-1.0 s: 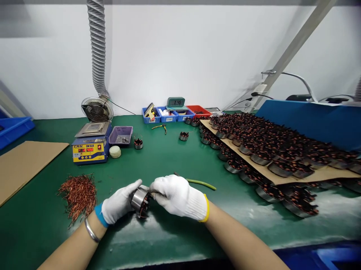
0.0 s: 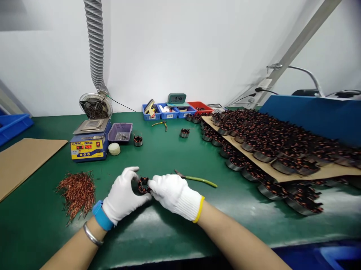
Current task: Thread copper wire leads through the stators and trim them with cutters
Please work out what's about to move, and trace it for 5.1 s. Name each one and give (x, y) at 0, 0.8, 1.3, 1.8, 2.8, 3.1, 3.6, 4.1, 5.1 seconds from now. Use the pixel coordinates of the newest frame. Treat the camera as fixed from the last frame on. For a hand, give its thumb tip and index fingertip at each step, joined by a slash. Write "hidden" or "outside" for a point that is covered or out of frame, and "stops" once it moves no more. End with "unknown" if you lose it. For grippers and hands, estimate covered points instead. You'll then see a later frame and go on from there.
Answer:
left hand: (148, 193)/(138, 176) (144, 192)/(130, 159) (148, 193)/(138, 170) (138, 189)/(136, 187) (135, 186)/(137, 164) (147, 196)/(137, 163) (144, 192)/(141, 169) (141, 191)/(140, 188) (144, 192)/(142, 174)
right hand: (155, 189)/(154, 187) (138, 196)/(144, 183) (160, 176)/(160, 172) (143, 198)/(143, 186) (149, 188)/(141, 181) (151, 181)/(160, 187) (144, 198)/(148, 188) (144, 190)/(147, 191) (148, 190)/(153, 194)

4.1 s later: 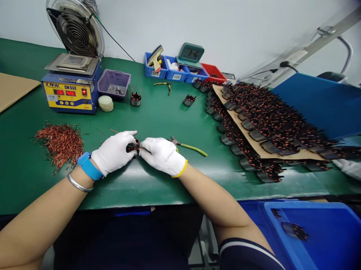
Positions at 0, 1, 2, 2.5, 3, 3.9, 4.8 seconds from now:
copper-wound stator: (133, 147) (133, 145) (138, 145) (144, 141) (140, 156) (141, 156) (133, 144)
left hand: (136, 151)/(135, 148) (140, 152)/(138, 135) (144, 150)/(133, 121) (139, 165)/(146, 131) (119, 139)/(120, 130) unknown
right hand: (139, 150)/(142, 151) (143, 150)/(147, 155) (148, 145)/(150, 152) (156, 145)/(155, 149) (154, 154)/(156, 160) (155, 152)/(156, 157) (147, 146)/(142, 140)

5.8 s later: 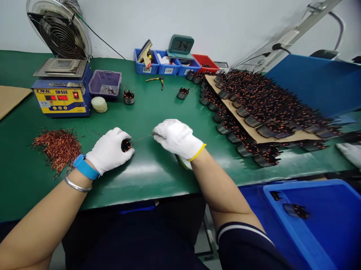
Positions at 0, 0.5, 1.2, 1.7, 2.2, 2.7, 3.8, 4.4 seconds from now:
green-handled cutters: (182, 160) (182, 160) (168, 157) (155, 160) (154, 161) (159, 155) (183, 148) (183, 148)
left hand: (132, 148)/(130, 139) (132, 143)/(130, 146) (135, 143)/(133, 146) (135, 142)/(135, 145) (135, 143)/(135, 145) (132, 159)/(132, 139) (130, 160)/(125, 148) (133, 150)/(128, 145)
right hand: (153, 137)/(154, 136) (183, 164)/(187, 139) (172, 167)/(158, 154) (159, 168)/(146, 157) (158, 170)/(146, 157) (158, 164)/(149, 152) (143, 153)/(144, 134) (143, 154)/(135, 133)

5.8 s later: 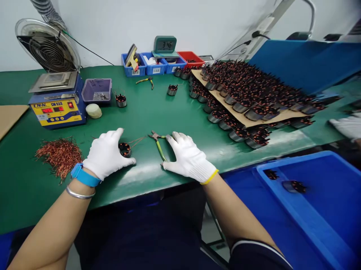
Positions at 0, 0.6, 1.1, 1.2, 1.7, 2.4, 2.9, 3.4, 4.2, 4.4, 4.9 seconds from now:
copper-wound stator: (124, 151) (129, 148) hidden hidden hidden (124, 152) (124, 152) (120, 152) (175, 134) (186, 131) (212, 122)
green-handled cutters: (161, 145) (164, 147) (159, 164) (157, 163) (155, 158) (154, 159) (157, 149) (163, 152) (163, 152) (163, 152) (161, 155)
left hand: (134, 157)/(122, 129) (134, 147)/(130, 142) (134, 145)/(132, 144) (134, 145)/(132, 145) (134, 145)/(132, 145) (118, 136)/(108, 119) (103, 127)/(93, 113) unknown
right hand: (163, 165)/(168, 136) (171, 152)/(172, 145) (160, 170)/(147, 155) (155, 165)/(146, 155) (152, 163)/(142, 151) (150, 165)/(144, 154) (155, 158)/(152, 147) (122, 160)/(125, 152) (178, 108)/(193, 101) (173, 112)/(184, 106) (160, 176)/(158, 146)

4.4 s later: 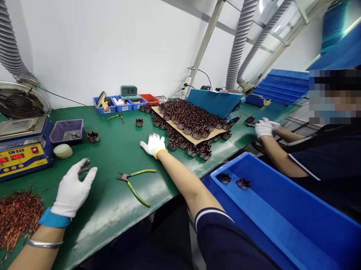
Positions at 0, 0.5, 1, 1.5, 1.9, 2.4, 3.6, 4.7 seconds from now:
copper-wound stator: (156, 157) (174, 148) stops
green-handled cutters: (133, 181) (133, 184) (165, 172) (175, 161) stops
copper-wound stator: (93, 137) (93, 137) (93, 137) (93, 137) (90, 138) (88, 142) (107, 178) (108, 185)
left hand: (96, 167)/(90, 160) (100, 168)/(93, 161) (109, 171)/(102, 162) (103, 166)/(92, 156) (122, 190)/(115, 173) (104, 176)/(88, 163) (111, 190)/(94, 156) (115, 188)/(111, 181)
right hand: (142, 143)/(150, 136) (136, 207)/(130, 176) (168, 185)/(166, 165) (108, 175)/(108, 153) (90, 145)/(90, 136) (83, 146)/(93, 128) (124, 175)/(124, 167) (118, 186)/(119, 188)

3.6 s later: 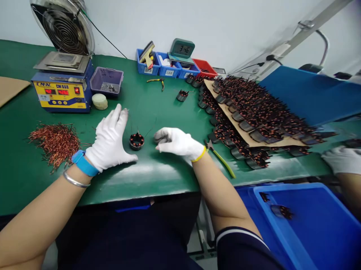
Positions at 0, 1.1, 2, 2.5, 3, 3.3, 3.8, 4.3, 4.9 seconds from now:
copper-wound stator: (136, 142) (135, 149) stops
left hand: (138, 155)/(128, 114) (142, 155)/(139, 146) (141, 155)/(136, 148) (142, 154)/(137, 149) (142, 155)/(137, 150) stops
right hand: (155, 145)/(155, 137) (145, 154)/(145, 156) (147, 146)/(143, 148) (143, 156)/(143, 153) (145, 158)/(143, 152) (148, 142)/(148, 144) (145, 162)/(149, 166) (142, 150)/(150, 155) (145, 148)/(151, 155)

